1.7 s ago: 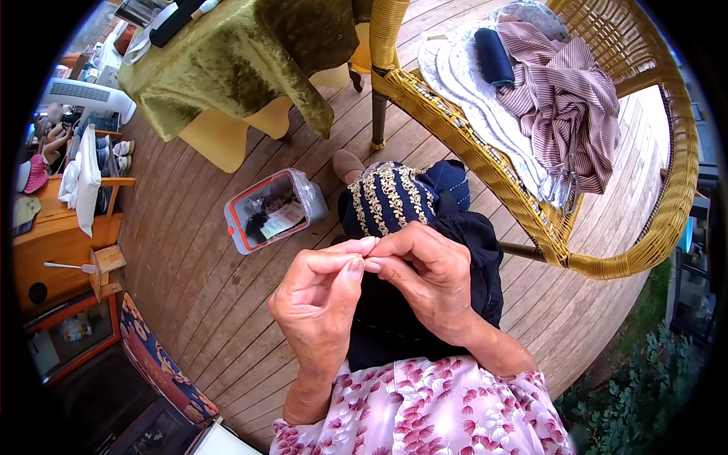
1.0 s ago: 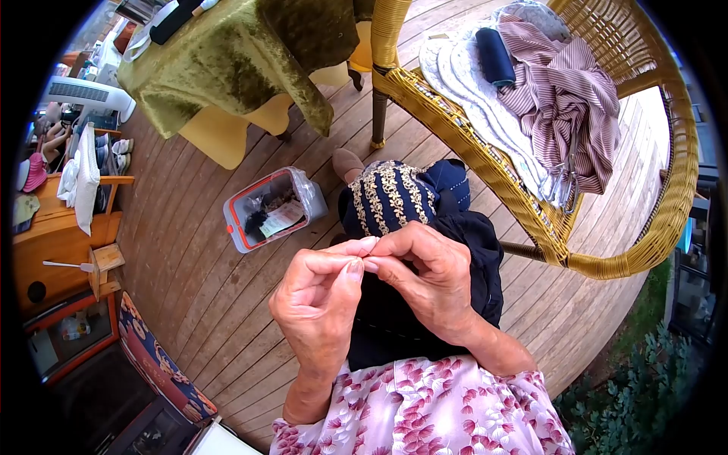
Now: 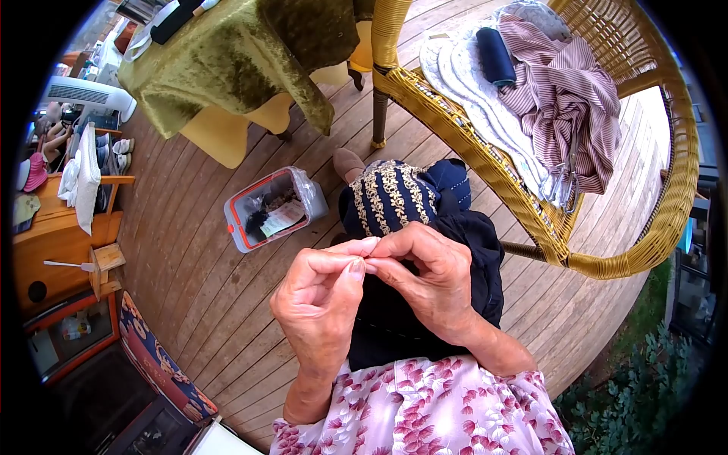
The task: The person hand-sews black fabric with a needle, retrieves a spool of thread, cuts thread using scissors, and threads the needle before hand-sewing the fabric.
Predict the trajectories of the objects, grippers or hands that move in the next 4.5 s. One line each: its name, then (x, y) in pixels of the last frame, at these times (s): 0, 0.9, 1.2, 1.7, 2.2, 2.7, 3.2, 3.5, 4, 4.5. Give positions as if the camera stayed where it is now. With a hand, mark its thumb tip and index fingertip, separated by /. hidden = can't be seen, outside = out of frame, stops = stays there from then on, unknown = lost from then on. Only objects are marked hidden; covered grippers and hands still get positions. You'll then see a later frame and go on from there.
dark blue thread spool: (495, 58) (495, 58) (495, 58) (495, 58) (495, 58) (495, 58) (507, 59) (495, 81) stops
silver scissors: (569, 176) (569, 176) (569, 176) (569, 176) (569, 176) (569, 176) (569, 176) (587, 147) (580, 187) (495, 157)
sewing needle with thread: hidden hidden hidden hidden (459, 373) (470, 358) hidden hidden hidden hidden
right hand: (367, 266)/(378, 253) (365, 267)/(377, 254) (368, 266)/(379, 254) (388, 279)/(388, 265) (582, 189)/(579, 194) (537, 111)/(540, 107) (497, 72)/(518, 55) (563, 156)/(576, 155) (547, 194)/(573, 181) (491, 156)/(471, 159)

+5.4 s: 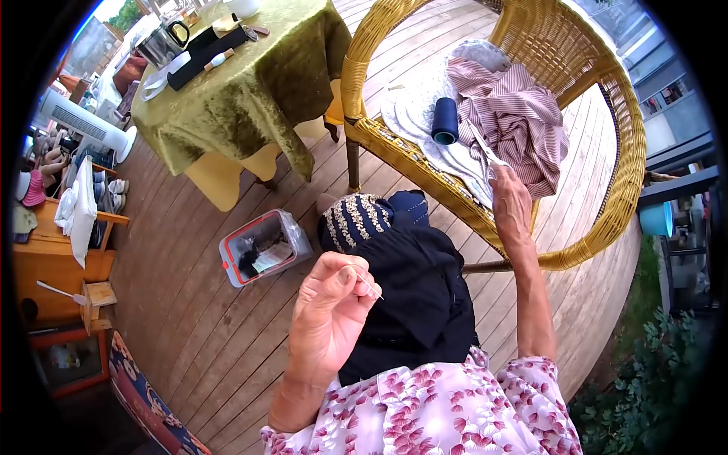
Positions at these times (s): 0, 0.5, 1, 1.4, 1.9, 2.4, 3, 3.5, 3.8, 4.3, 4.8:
sewing needle with thread: (377, 295) (379, 283) (400, 293) (457, 282) hidden hidden hidden hidden hidden hidden hidden
left hand: (343, 274)/(347, 272) (357, 282)/(360, 278) (340, 274)/(343, 274) (318, 271)/(319, 270) (368, 301)/(371, 295) (299, 303)/(297, 302) (366, 319)/(367, 317) (334, 314)/(334, 316) outside (363, 319)/(377, 317) (371, 331)/(373, 325)
right hand: (490, 183)/(492, 167) (382, 295)/(386, 279) (412, 288)/(413, 286) (482, 256)/(473, 252) (489, 233)/(475, 237) (583, 230)/(572, 225) (379, 327)/(379, 302) (397, 310)/(399, 310) (397, 318)/(400, 319) stops

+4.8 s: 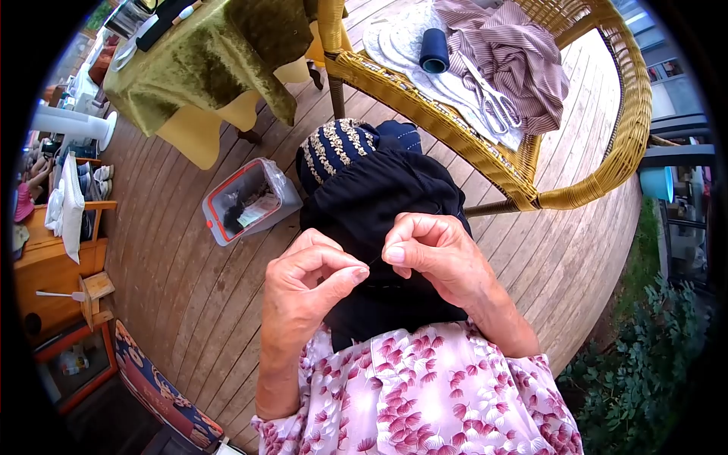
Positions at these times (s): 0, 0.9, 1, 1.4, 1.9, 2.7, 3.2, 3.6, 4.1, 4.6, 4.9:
black fabric: (373, 233) (373, 233) (373, 233) (373, 233) (373, 233) (405, 259) (426, 308) outside (363, 308) (416, 268) (415, 263)
left hand: (361, 269)/(363, 261) (385, 269)/(375, 265) (385, 269)/(371, 265) (381, 269)/(362, 270) (404, 310)/(382, 290) (323, 243)/(309, 222) (197, 239)/(193, 204) unknown
right hand: (388, 251)/(388, 254) (386, 249)/(389, 243) (386, 248)/(391, 242) (387, 253)/(399, 248) (436, 240)/(450, 238) (517, 126)/(525, 121) unknown

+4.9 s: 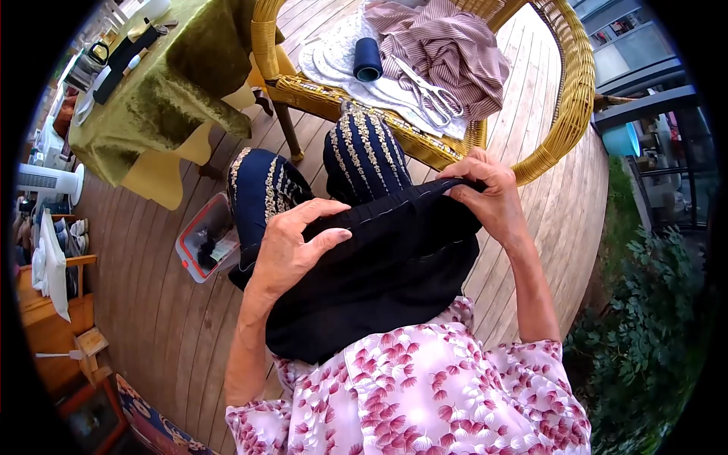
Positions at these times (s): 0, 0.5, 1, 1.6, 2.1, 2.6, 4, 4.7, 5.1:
black fabric: (373, 267) (357, 262) (371, 262) (365, 267) (372, 258) (353, 269) (346, 236) (345, 226) (342, 230)
sewing needle with thread: hidden hidden hidden hidden hidden hidden hidden (342, 187) (333, 206)
left hand: (346, 237)/(342, 210) (295, 249)/(297, 226) (329, 224)/(327, 215) (313, 251)/(317, 237) (328, 225)/(333, 214) (341, 191)/(343, 183) (324, 219)/(317, 203) stops
right hand: (443, 195)/(446, 177) (426, 223)/(429, 200) (409, 177)/(411, 170) (376, 182)/(376, 169) (387, 213)/(364, 191) (345, 172)/(360, 162) (335, 213)/(335, 200) (347, 192)/(345, 190) (343, 210)/(343, 202)

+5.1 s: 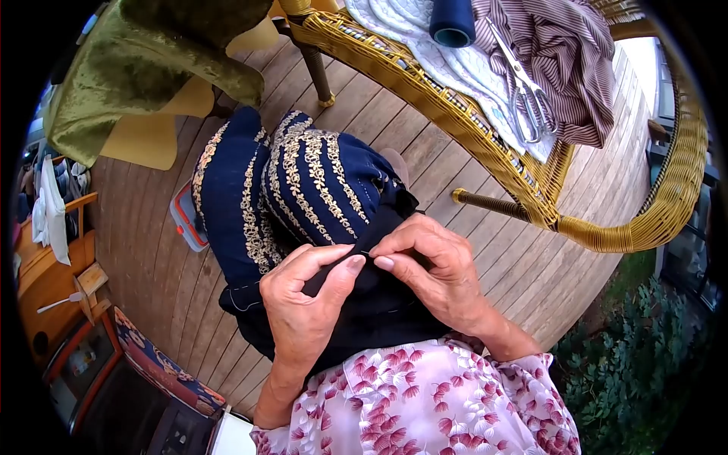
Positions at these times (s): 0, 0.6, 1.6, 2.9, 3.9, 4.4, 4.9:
black fabric: (375, 301) (380, 305) (366, 313) (371, 318) (368, 306) stops
left hand: (350, 259)/(345, 248) (328, 275)/(333, 272) (324, 311)/(307, 284) (325, 278)/(325, 259) (349, 255)/(346, 242) stops
right hand: (381, 262)/(383, 251) (377, 250)/(376, 241) (385, 251)/(387, 247) (383, 244)/(383, 237) (377, 258)/(373, 249) stops

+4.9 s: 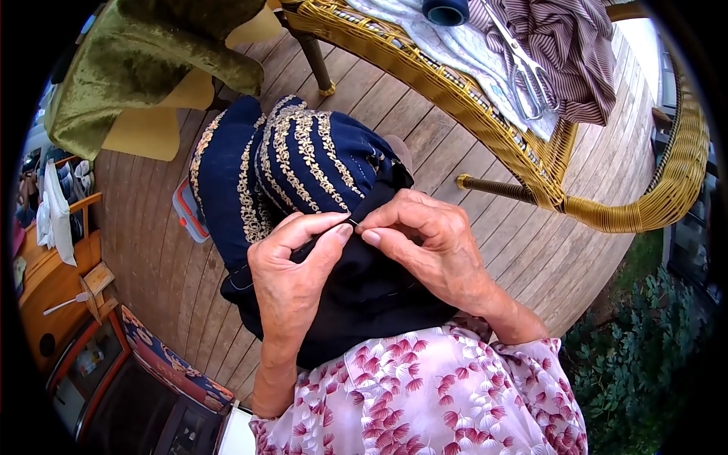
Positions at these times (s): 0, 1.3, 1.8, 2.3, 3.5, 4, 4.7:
black fabric: (364, 290) (382, 294) (382, 282) (376, 278) (361, 289) (361, 290) (377, 300)
sewing needle with thread: (354, 223) (347, 236) hidden hidden (349, 219) (349, 220) (332, 231)
left hand: (341, 231)/(339, 218) (338, 243)/(337, 228) (337, 231)/(337, 215) (336, 228)/(336, 214) (337, 228)/(337, 214) (338, 230)/(336, 215) (341, 245)/(338, 235)
right hand: (371, 238)/(369, 229) (361, 227)/(364, 216) unknown

